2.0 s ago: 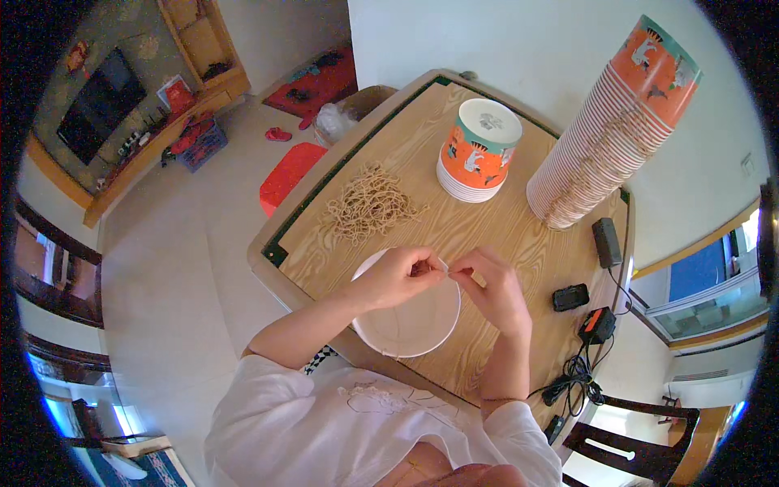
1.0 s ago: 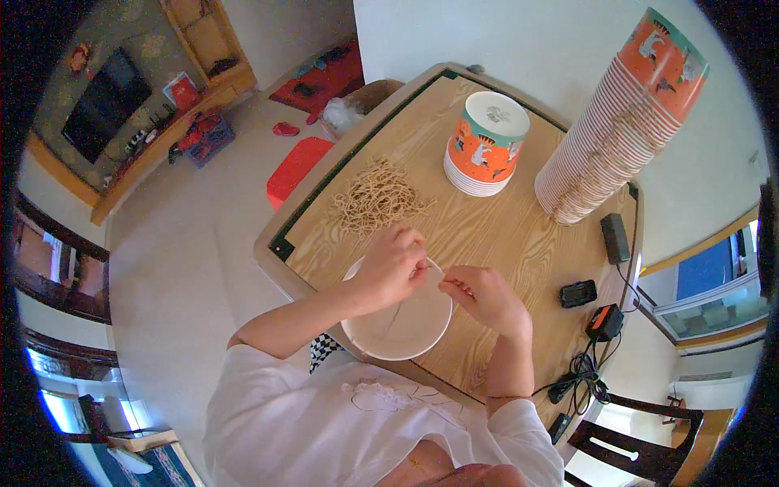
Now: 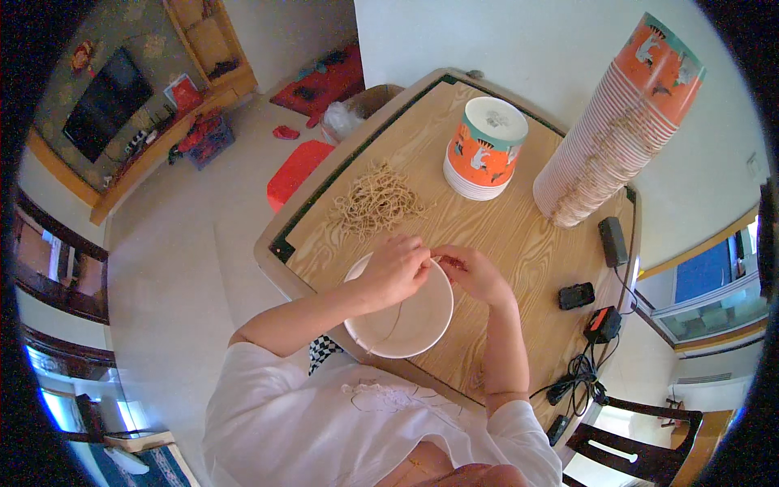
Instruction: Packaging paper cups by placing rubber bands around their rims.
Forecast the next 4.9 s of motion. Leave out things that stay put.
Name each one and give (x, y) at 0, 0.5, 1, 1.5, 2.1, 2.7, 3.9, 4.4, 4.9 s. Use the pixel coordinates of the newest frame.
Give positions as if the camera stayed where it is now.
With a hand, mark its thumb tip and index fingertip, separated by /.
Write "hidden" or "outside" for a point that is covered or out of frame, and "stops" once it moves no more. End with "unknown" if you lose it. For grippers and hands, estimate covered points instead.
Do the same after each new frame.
orange and teal paper cup: (399, 310) (399, 312) (401, 312) (408, 318) (405, 322) (435, 333) (445, 349) stops
piece of tan twine: (399, 312) (399, 312) (401, 312) (410, 316) (408, 314) (433, 283) (443, 296) (436, 295) (428, 318)
left hand: (425, 270)/(421, 268) (426, 270)/(422, 268) (427, 272)/(422, 268) (427, 274)/(420, 267) (449, 267)/(423, 288) (430, 283)/(430, 270) (439, 294)/(433, 284) (432, 289)/(430, 285) (414, 295)/(419, 294)
right hand: (442, 264)/(433, 256) (439, 268)/(431, 262) (439, 266)/(435, 262) (449, 258)/(448, 254) (442, 273)/(441, 263) (458, 284)/(457, 279) (458, 276)/(460, 273) (456, 272)/(460, 272) (451, 274)/(452, 270)

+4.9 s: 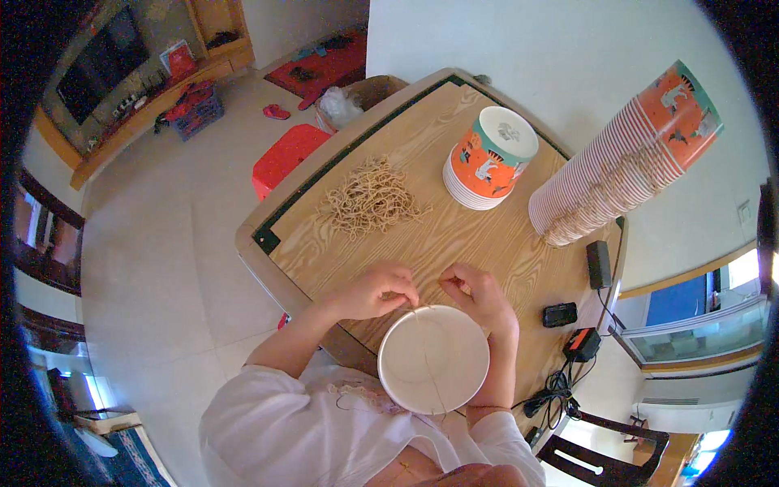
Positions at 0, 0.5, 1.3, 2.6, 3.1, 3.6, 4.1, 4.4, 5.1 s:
left hand: (407, 303)/(413, 304) (427, 304)/(433, 297) (428, 283)/(431, 290) (421, 266)/(422, 265) (423, 281)/(423, 277) (420, 295)/(425, 275) (423, 288)/(423, 283) (421, 293)/(423, 286) (414, 288)/(414, 285)
right hand: (447, 285)/(447, 281) (443, 288)/(443, 283) (447, 297)/(449, 290) (442, 296)/(432, 287) (438, 290)/(439, 287) (432, 296)/(432, 289) stops

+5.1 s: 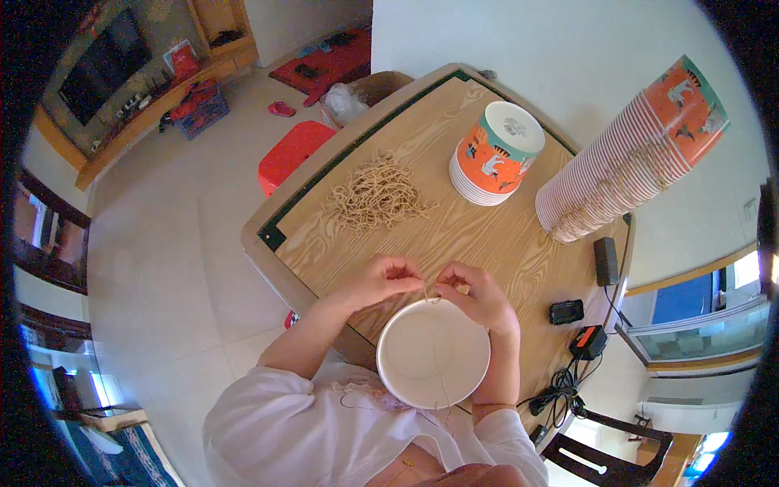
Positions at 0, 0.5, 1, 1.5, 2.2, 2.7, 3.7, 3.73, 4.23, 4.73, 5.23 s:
piece of tan twine: (431, 320) (431, 316) (427, 314) (448, 316) (454, 317) (455, 316) (471, 316) stops
left hand: (419, 284)/(419, 282) (426, 280)/(424, 278) (426, 272)/(425, 257) (424, 267)/(432, 251) (439, 283)/(437, 279) (438, 274)/(439, 276) (428, 286)/(428, 284) (429, 287)/(429, 285) (436, 285)/(435, 285) (436, 275)/(437, 282) (444, 284)/(441, 287)
right hand: (436, 290)/(438, 284) (442, 280)/(437, 274) (436, 282)/(439, 276) (446, 287)/(455, 283) (453, 282)/(454, 272) (452, 278)/(454, 266) (473, 282)/(475, 273) (473, 282)/(475, 273) (461, 278)/(461, 268) (453, 279)/(453, 271) (464, 267)/(466, 272)

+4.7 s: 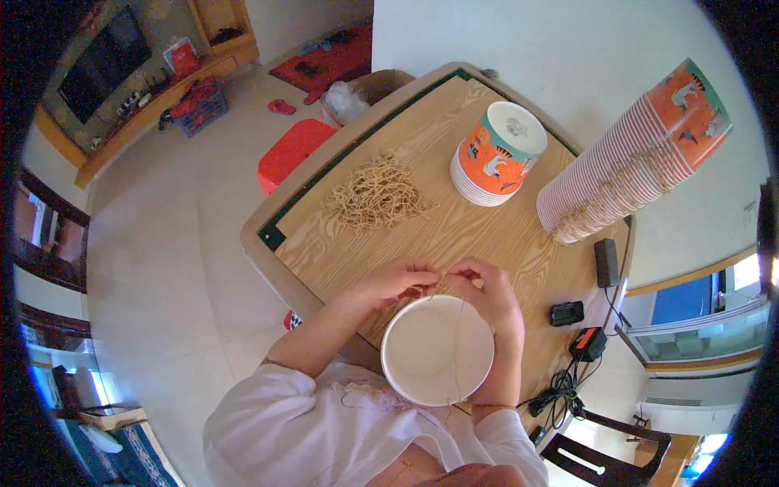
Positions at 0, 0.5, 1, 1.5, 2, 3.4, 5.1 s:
left hand: (436, 276)/(437, 283) (445, 286)/(441, 288) (437, 280)/(439, 285) (440, 285)/(440, 289) (425, 310)/(423, 303) unknown
right hand: (454, 280)/(454, 272) (464, 269)/(466, 273) (455, 282)/(457, 274) (452, 283)/(453, 276) (467, 287)/(469, 283) unknown

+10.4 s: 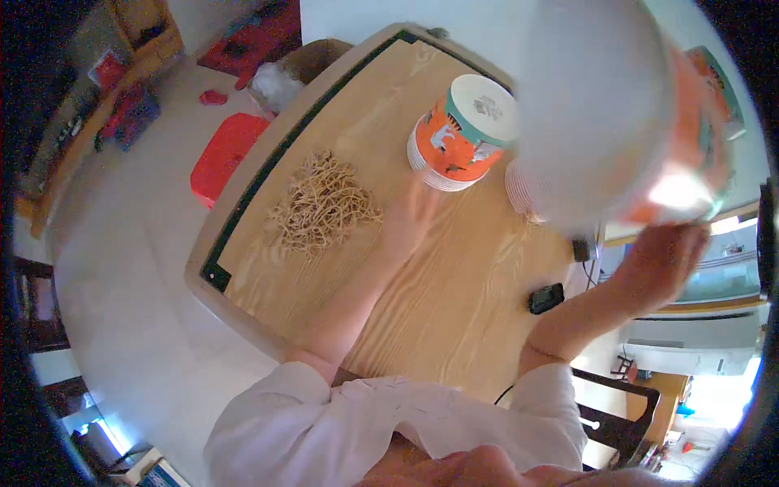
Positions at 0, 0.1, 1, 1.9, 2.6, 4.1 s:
orange and teal paper cup: (615, 116) (545, 201) (453, 312) (454, 288) stops
piece of tan twine: hidden hidden hidden (375, 117) (401, 162) (414, 174)
left hand: (430, 195)/(423, 166) (400, 175)/(400, 151) (381, 198)/(380, 197) (377, 152)/(372, 143) (383, 170)/(378, 160) (397, 179)/(393, 171)
right hand: (669, 214)/(684, 201) (631, 233)/(642, 213) (471, 264)/(470, 239) (542, 245)/(547, 234) (577, 250)/(599, 225) (579, 260)/(606, 239)

